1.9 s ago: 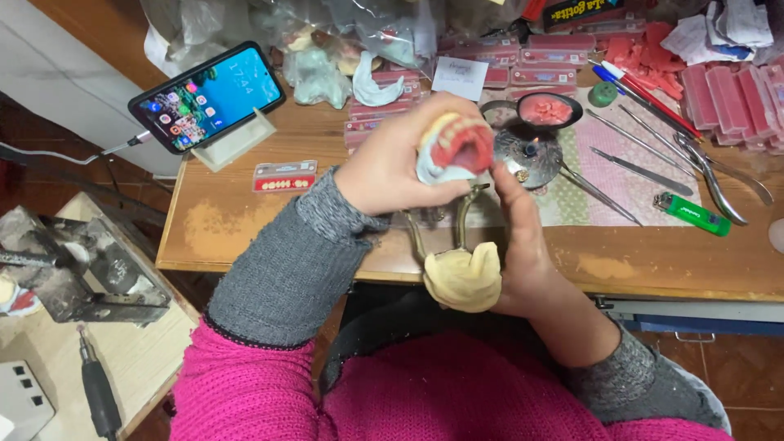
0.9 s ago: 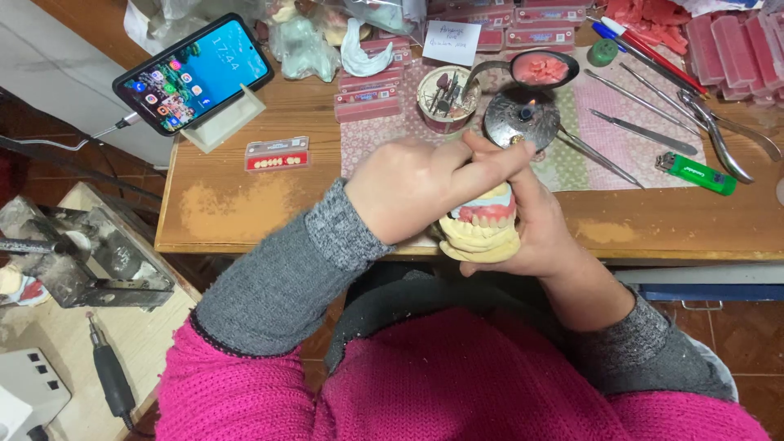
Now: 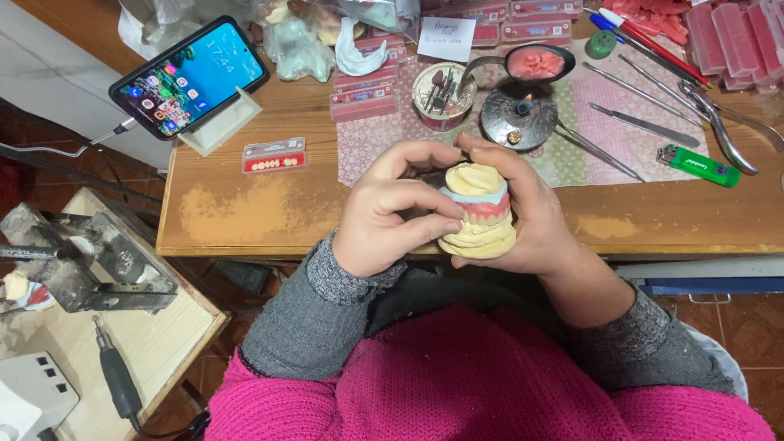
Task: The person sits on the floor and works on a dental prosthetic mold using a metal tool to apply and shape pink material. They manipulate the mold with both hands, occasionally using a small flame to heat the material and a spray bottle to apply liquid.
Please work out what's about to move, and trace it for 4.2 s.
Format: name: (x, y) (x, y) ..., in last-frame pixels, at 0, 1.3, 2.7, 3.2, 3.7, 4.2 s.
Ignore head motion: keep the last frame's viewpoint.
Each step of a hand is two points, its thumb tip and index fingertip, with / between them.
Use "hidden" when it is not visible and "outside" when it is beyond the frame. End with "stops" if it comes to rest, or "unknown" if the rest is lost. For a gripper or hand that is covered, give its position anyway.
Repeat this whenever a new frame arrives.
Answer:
left hand: (454, 228)/(458, 210) (451, 226)/(458, 205) (449, 219)/(434, 188) (454, 263)/(453, 152) (445, 257)/(436, 143) (347, 110)/(362, 79)
right hand: (452, 263)/(480, 152) (452, 262)/(482, 153) (442, 253)/(476, 154) (447, 243)/(482, 143) (445, 243)/(481, 145) (484, 282)/(481, 160)

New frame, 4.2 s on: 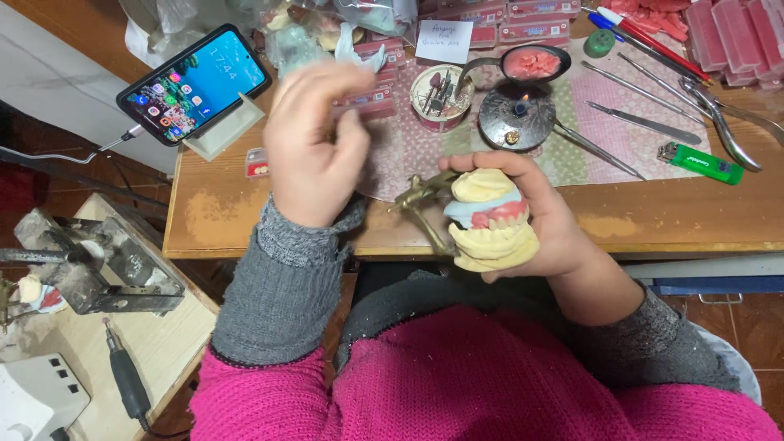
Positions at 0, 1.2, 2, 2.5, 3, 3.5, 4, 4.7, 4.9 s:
hinged dental mold with pink wax denture: (483, 219) (457, 193) (490, 190) (484, 193) stops
metal wax spatula: (600, 152) (600, 152) (649, 130) (631, 111) (630, 88) (617, 89) (623, 98) (634, 92) (631, 93)
left hand: (347, 112)/(360, 81) (445, 176)/(433, 110) (471, 177)/(478, 114) (473, 182)/(482, 130) (473, 184)/(485, 135) (474, 184)/(484, 134) (481, 183)/(483, 134) (479, 180)/(483, 133) (473, 182)/(479, 135)
right hand: (486, 282)/(482, 159) (546, 302)/(517, 149) (612, 137)/(609, 127) (656, 102)/(617, 102) (653, 75)/(616, 78) (657, 80)/(613, 80) (665, 91)/(622, 89) (655, 82)/(621, 87) (644, 85)/(615, 89)

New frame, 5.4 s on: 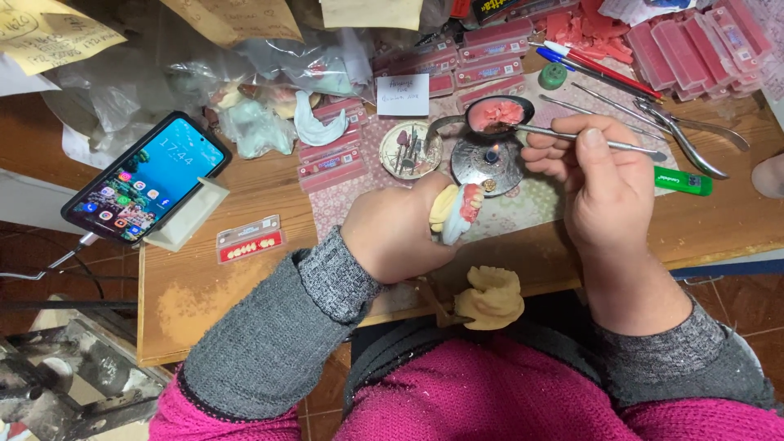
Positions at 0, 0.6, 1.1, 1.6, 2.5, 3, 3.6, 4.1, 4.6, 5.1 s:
metal wax spatula: (582, 140) (574, 135) (587, 141) (604, 146) (590, 146) (583, 144) (582, 140) (583, 137) (573, 152) (571, 152)
right hand: (592, 130)/(561, 131) (598, 124)/(563, 121) (600, 136)/(573, 135) (615, 139)/(589, 139) (595, 141)/(572, 141) (597, 138)/(565, 140) (606, 133)/(572, 134) (611, 130)/(576, 128) (593, 145)/(563, 140) (595, 143)/(562, 141)

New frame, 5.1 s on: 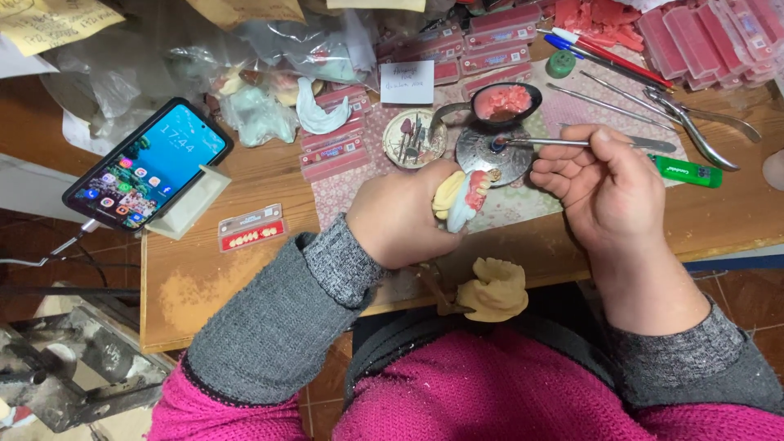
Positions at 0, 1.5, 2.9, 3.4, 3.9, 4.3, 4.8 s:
metal wax spatula: (578, 143) (578, 211) (585, 208) (602, 125) (588, 121) (583, 138) (576, 203)
right hand: (603, 135)/(570, 132) (586, 214)/(555, 215) (592, 212)/(566, 211) (631, 115)/(596, 120) (615, 112)/(578, 116) (610, 130)/(576, 128) (595, 202)/(563, 206)

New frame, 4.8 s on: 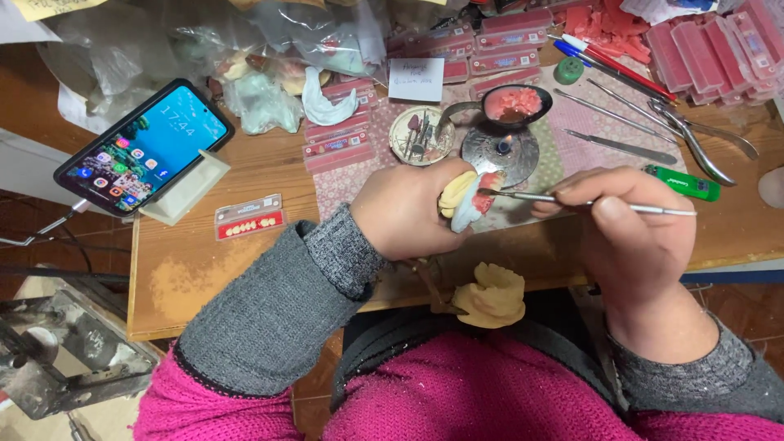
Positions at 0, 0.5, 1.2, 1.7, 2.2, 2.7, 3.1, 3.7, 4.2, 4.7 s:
metal wax spatula: (588, 202) (587, 205) (600, 206) (608, 197) (598, 211) (606, 207) (649, 148) (601, 182) (584, 211) (573, 204)
left hand: (465, 232)/(471, 184) (466, 234)/(469, 183) (464, 234)/(468, 185) (462, 233)/(469, 183) (462, 236)/(474, 185) (461, 235)/(477, 183) (458, 234)/(477, 180) (461, 235)/(481, 178) (455, 233)/(476, 178) (450, 244)/(485, 193)
right hand: (609, 202)/(574, 204) (606, 207)/(572, 205) (612, 205)/(579, 207) (617, 199)/(585, 197) (609, 214)/(580, 212) (616, 206)/(587, 208) (652, 140)/(622, 142) (604, 210)/(603, 205) (522, 305)/(576, 249) (518, 263)/(569, 228)

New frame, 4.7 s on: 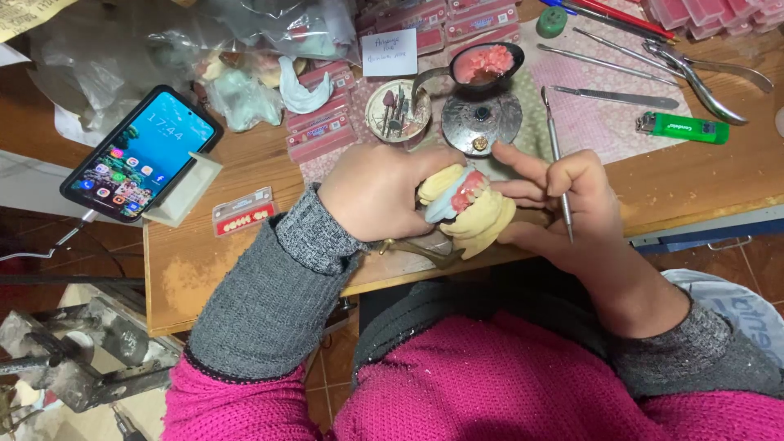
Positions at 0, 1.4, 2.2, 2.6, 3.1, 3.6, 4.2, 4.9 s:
hinged dental mold with pink wax denture: (463, 212) (462, 215) (459, 224) (443, 235) (437, 235) (448, 233) (431, 221) (437, 231)
metal wax spatula: (556, 164) (548, 175) (539, 180) (536, 192) (540, 193) (532, 194) (526, 203) (586, 116)
left hand: (433, 220)/(461, 163) (442, 214)/(469, 163) (434, 202)/(481, 166) (437, 200)/(482, 171) (437, 197)/(467, 173) (442, 210)/(468, 170) (431, 202)/(411, 137) (442, 224)/(426, 148)
right hand: (506, 232)/(554, 189) (498, 237)/(541, 204) (488, 262)/(536, 209) (442, 296)/(500, 227) (433, 291)/(498, 221) (452, 290)/(510, 216) (483, 300)/(506, 220) (571, 100)/(539, 100)

